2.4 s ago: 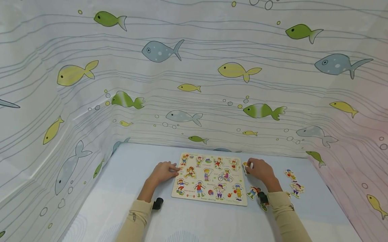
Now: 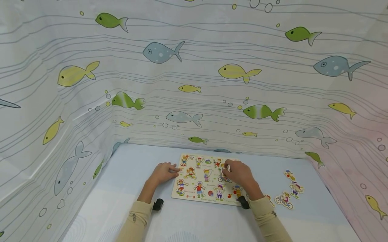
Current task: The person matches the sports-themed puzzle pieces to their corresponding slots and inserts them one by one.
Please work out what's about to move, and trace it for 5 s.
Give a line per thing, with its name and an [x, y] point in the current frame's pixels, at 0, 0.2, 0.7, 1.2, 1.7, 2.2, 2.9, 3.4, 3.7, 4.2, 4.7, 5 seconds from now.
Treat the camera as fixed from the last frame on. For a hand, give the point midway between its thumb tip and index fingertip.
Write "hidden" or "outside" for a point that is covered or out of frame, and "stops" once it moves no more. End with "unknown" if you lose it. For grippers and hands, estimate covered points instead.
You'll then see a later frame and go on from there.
standing blond child puzzle piece: [225, 170] [222, 171] [217, 172] [213, 173] [209, 174] stops
right hand: [220, 171] [218, 172] [214, 173] [210, 175] [206, 176] [205, 176] [203, 177] [204, 175] [208, 174] [212, 172] [215, 173] [217, 174]

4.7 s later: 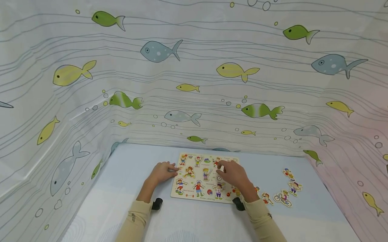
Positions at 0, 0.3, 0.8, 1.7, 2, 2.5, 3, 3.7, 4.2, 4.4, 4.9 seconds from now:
right hand: [214, 172] [216, 173] [219, 175] [230, 179] [236, 181] [243, 183] [251, 186] [262, 191] [270, 193] [272, 195] [277, 199]

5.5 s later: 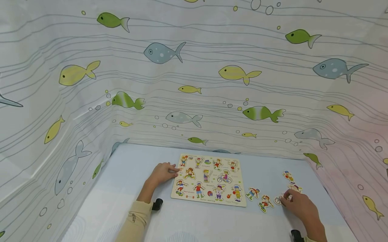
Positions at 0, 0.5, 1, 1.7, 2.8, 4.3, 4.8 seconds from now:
child on bicycle puzzle piece: [283, 200] [283, 200] [283, 199] [282, 196] [270, 189] [255, 181] [250, 179]
right hand: [281, 202] [281, 203] [282, 202] [281, 198] [268, 190] [252, 183] [245, 179]

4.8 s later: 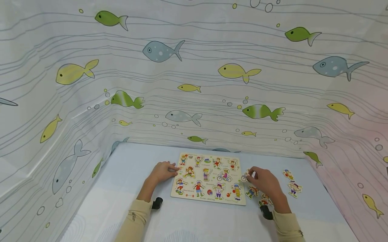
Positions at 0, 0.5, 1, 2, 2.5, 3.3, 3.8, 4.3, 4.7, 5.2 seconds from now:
child on bicycle puzzle piece: [249, 177] [243, 175] [235, 175] [225, 177] stops
right hand: [245, 178] [239, 175] [232, 175] [223, 177] [221, 177] [220, 177] [222, 175] [227, 175] [232, 175] [238, 175]

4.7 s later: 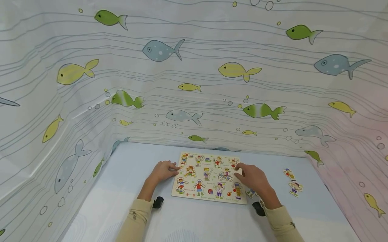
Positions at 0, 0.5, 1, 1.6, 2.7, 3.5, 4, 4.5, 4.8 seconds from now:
right hand: [232, 174] [238, 175] [241, 178] [245, 182] [259, 196] [260, 200] [260, 202] [263, 202] [264, 203]

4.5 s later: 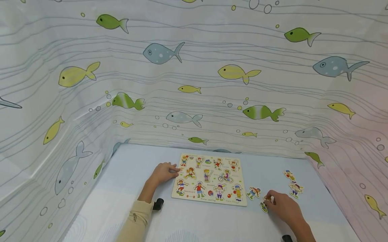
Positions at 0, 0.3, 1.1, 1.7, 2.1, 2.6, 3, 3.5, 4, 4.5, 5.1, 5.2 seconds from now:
child on green skateboard puzzle piece: [266, 204] [266, 204] [268, 204] [264, 199] [259, 197] [252, 195] [243, 194] [235, 191] [227, 188] [218, 189] [209, 187] [207, 188]
right hand: [263, 204] [265, 204] [266, 203] [261, 198] [257, 197] [248, 194] [241, 193] [231, 190] [222, 187] [214, 186] [204, 187] [202, 186]

